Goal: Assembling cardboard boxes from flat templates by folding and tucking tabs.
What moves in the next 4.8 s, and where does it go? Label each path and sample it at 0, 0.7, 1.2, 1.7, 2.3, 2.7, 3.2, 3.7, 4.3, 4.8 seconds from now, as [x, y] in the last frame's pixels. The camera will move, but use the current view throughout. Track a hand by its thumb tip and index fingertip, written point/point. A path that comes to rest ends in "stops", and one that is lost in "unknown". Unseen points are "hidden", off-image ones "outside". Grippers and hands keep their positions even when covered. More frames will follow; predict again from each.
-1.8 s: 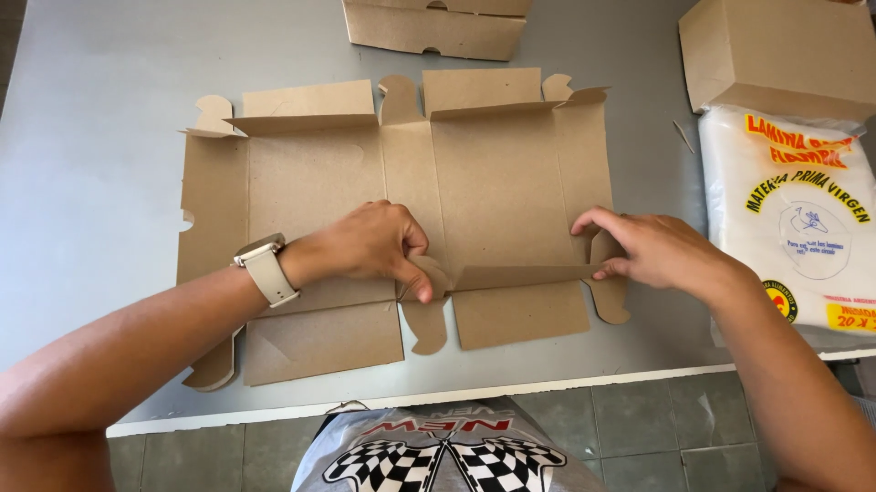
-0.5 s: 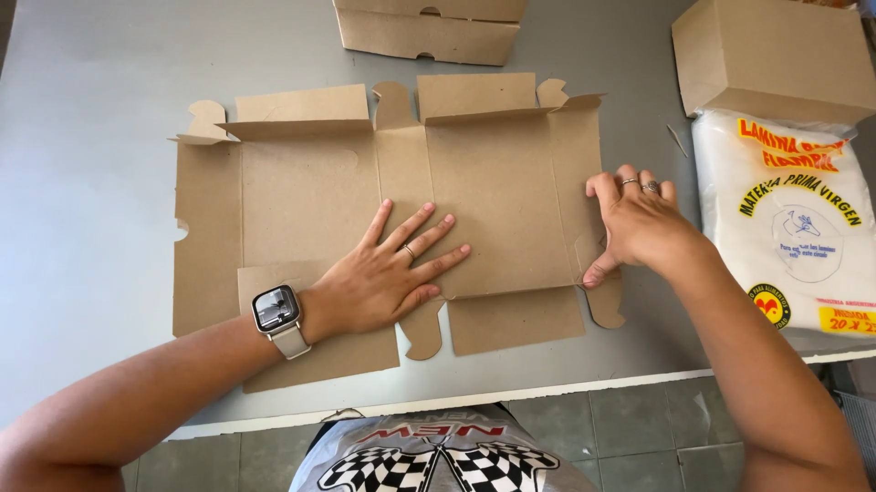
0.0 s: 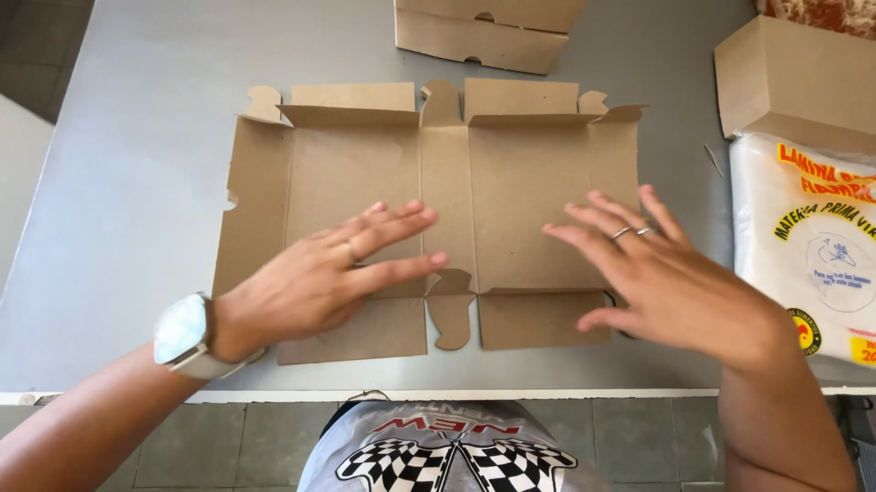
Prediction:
brown cardboard box template: [445, 205] [439, 206] [450, 199] [446, 188] [450, 191] [449, 197] [444, 197] [453, 207] [454, 233] [453, 235]
left hand: [347, 265]/[440, 258] [261, 377]/[268, 256] [253, 297]/[259, 264] [268, 317]/[266, 246] [278, 282]/[245, 176] [273, 279]/[244, 220] [292, 253]/[270, 267] [326, 290]/[295, 295] [281, 149]/[292, 104] [280, 125]/[293, 124]
right hand: [580, 334]/[549, 228] [405, 299]/[347, 276] [398, 273]/[353, 263] [392, 283]/[358, 264] [393, 291]/[366, 266] [373, 282]/[349, 222] [373, 274]/[347, 269] [375, 308]/[376, 296] [376, 151]/[353, 117] [357, 146]/[357, 161]

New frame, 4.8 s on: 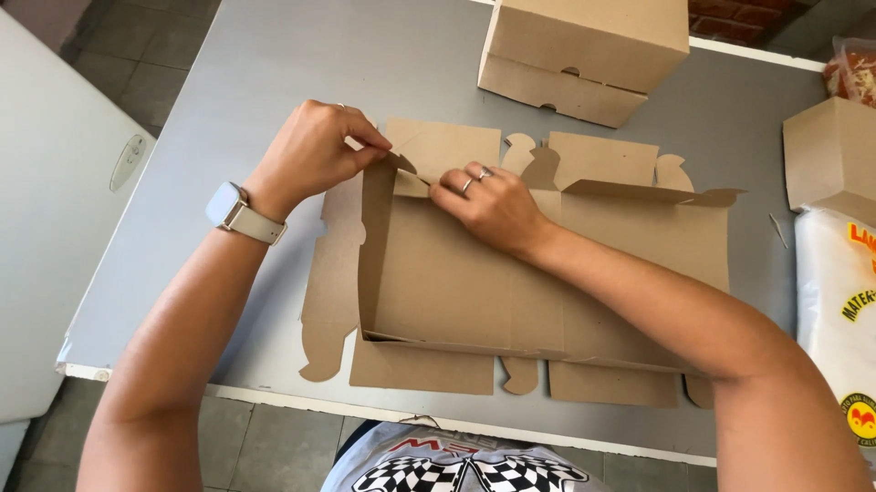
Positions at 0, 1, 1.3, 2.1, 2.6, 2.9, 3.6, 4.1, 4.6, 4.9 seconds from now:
brown cardboard box template: [527, 273] [538, 275] [546, 274] [558, 282] [533, 244] [532, 228] [484, 240] [482, 235] [475, 227] [474, 227]
left hand: [374, 149]/[386, 150] [410, 154]/[419, 167] [416, 158]/[419, 157] [413, 176]/[401, 163] [345, 120]/[353, 80] [588, 333]/[577, 286] [548, 353]/[592, 329] [618, 324]/[589, 336] [566, 351]/[552, 322] [586, 308]/[561, 317]
right hand: [445, 177]/[442, 191] [461, 166]/[457, 165] [456, 165]/[455, 159] [420, 167]/[419, 162] [510, 187]/[497, 144] [636, 215]/[618, 196] [679, 431]/[659, 362] [656, 349]/[668, 347] [631, 332]/[661, 346] [626, 328]/[657, 337]

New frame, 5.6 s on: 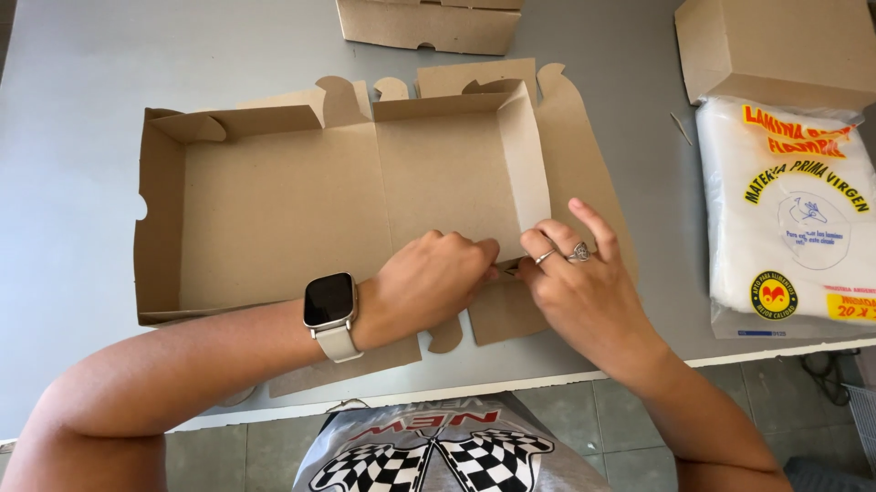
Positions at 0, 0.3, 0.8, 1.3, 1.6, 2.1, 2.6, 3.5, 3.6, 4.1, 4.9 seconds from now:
brown cardboard box template: [349, 198] [350, 204] [397, 237] [396, 217] [394, 222] [390, 214] [374, 200] [378, 145] [391, 145] [372, 142] [357, 135]
left hand: [483, 270]/[465, 280] [476, 287]/[469, 290] [448, 175]/[457, 146] [467, 114]/[475, 109] [461, 135]/[479, 129] [371, 198]/[377, 162] [325, 315]/[367, 303] [363, 239]/[338, 262] [377, 248]/[354, 268] [304, 227]/[283, 236] [292, 339]/[334, 261]
right hand: [515, 270]/[534, 274] [538, 277]/[558, 273] [582, 166]/[580, 140] [540, 107]/[533, 99] [519, 120]/[506, 126] [598, 132]/[588, 110] [513, 286]/[514, 286] [445, 262]/[457, 264] [440, 258]/[459, 264] [463, 303]/[454, 230] [517, 212]/[510, 208]

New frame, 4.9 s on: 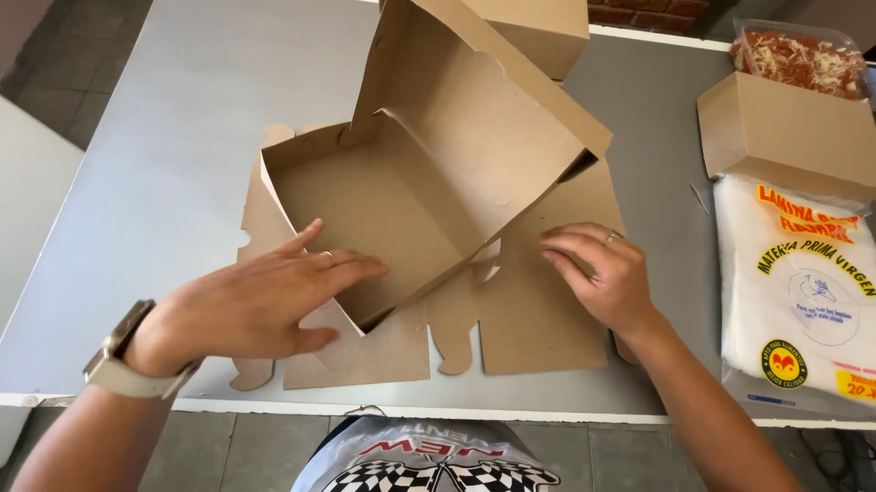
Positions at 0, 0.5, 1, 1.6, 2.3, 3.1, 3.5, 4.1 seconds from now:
brown cardboard box template: [418, 164] [413, 171] [388, 172] [377, 175] [434, 166] [473, 172] [473, 176] [463, 180]
left hand: [333, 336]/[382, 269] [424, 277]/[414, 288] [429, 271]/[419, 275] [416, 275]/[421, 275] [424, 333]/[439, 289] [535, 321]/[551, 321] [511, 312]/[523, 332] [499, 320]/[511, 333]
right hand: [547, 248]/[542, 244] [485, 241]/[496, 237] [459, 249]/[468, 257] [457, 253]/[469, 269] [558, 191]/[531, 205] [615, 278]/[613, 279] [721, 294]/[718, 292] [800, 268]/[786, 255]

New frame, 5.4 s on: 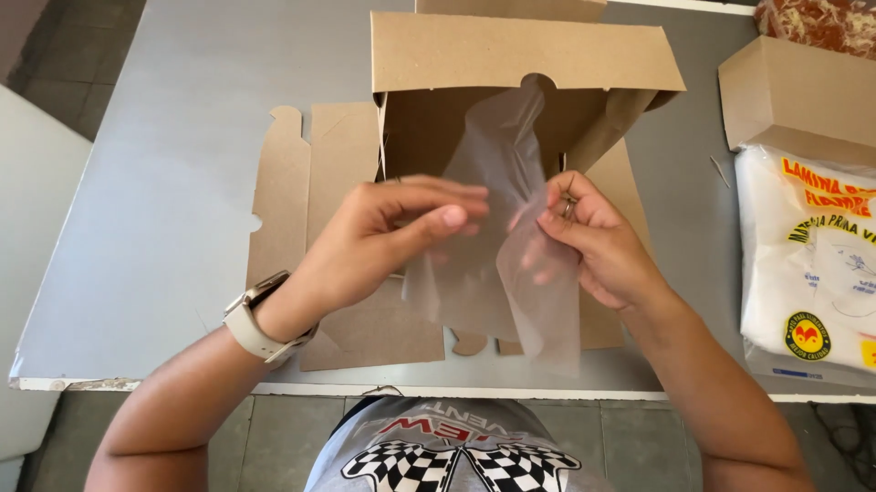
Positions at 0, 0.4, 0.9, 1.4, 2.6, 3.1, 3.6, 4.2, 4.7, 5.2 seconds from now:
brown cardboard box template: [493, 130] [493, 130] [493, 130] [493, 130] [493, 130] [486, 196] [461, 221] [462, 217] [514, 61] outside
translucent plastic sheet: [500, 225] [481, 217] [486, 206] [469, 213] [475, 221] [475, 221] hidden hidden hidden hidden
left hand: [462, 219]/[487, 214] [457, 250]/[460, 167] [378, 208]/[445, 197] [438, 263]/[435, 231] [428, 131]/[353, 1] [324, 198]/[373, 135] [343, 281]/[382, 226] [376, 296]/[386, 238] [394, 173]/[388, 86] outside
right hand: [540, 215]/[555, 212] [482, 310]/[556, 241] [570, 189]/[615, 154] [518, 200]/[503, 175] [587, 140]/[743, 16] [596, 240]/[615, 223] [553, 290]/[554, 300] [541, 304]/[550, 263] [598, 187]/[625, 134] outside

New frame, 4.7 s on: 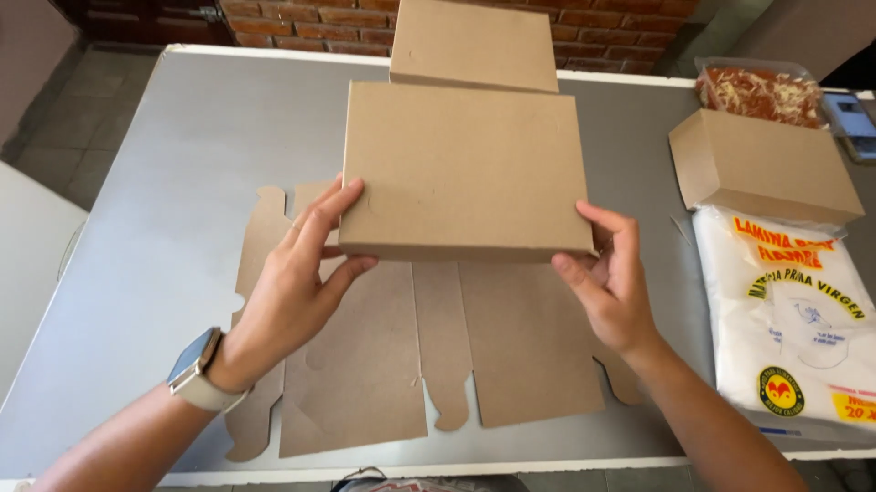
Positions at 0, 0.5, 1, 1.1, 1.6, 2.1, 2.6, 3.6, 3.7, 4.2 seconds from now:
brown cardboard box template: [465, 171] outside outside outside [474, 57] stops
left hand: [366, 259]/[358, 185] [392, 59]/outside [403, 54]/outside [403, 58]/outside [379, 249]/[349, 159] [350, 248]/[343, 184] [390, 263]/[403, 206] [448, 312]/[446, 239] stops
right hand: [560, 260]/[580, 211] [568, 38]/[582, 15] [559, 26]/[568, 10] [558, 32]/[567, 15] [516, 238]/[553, 170] [532, 286]/[564, 199] [571, 258]/[615, 188] [493, 279]/[484, 218] [482, 347]/[473, 277] [492, 227]/[508, 180]

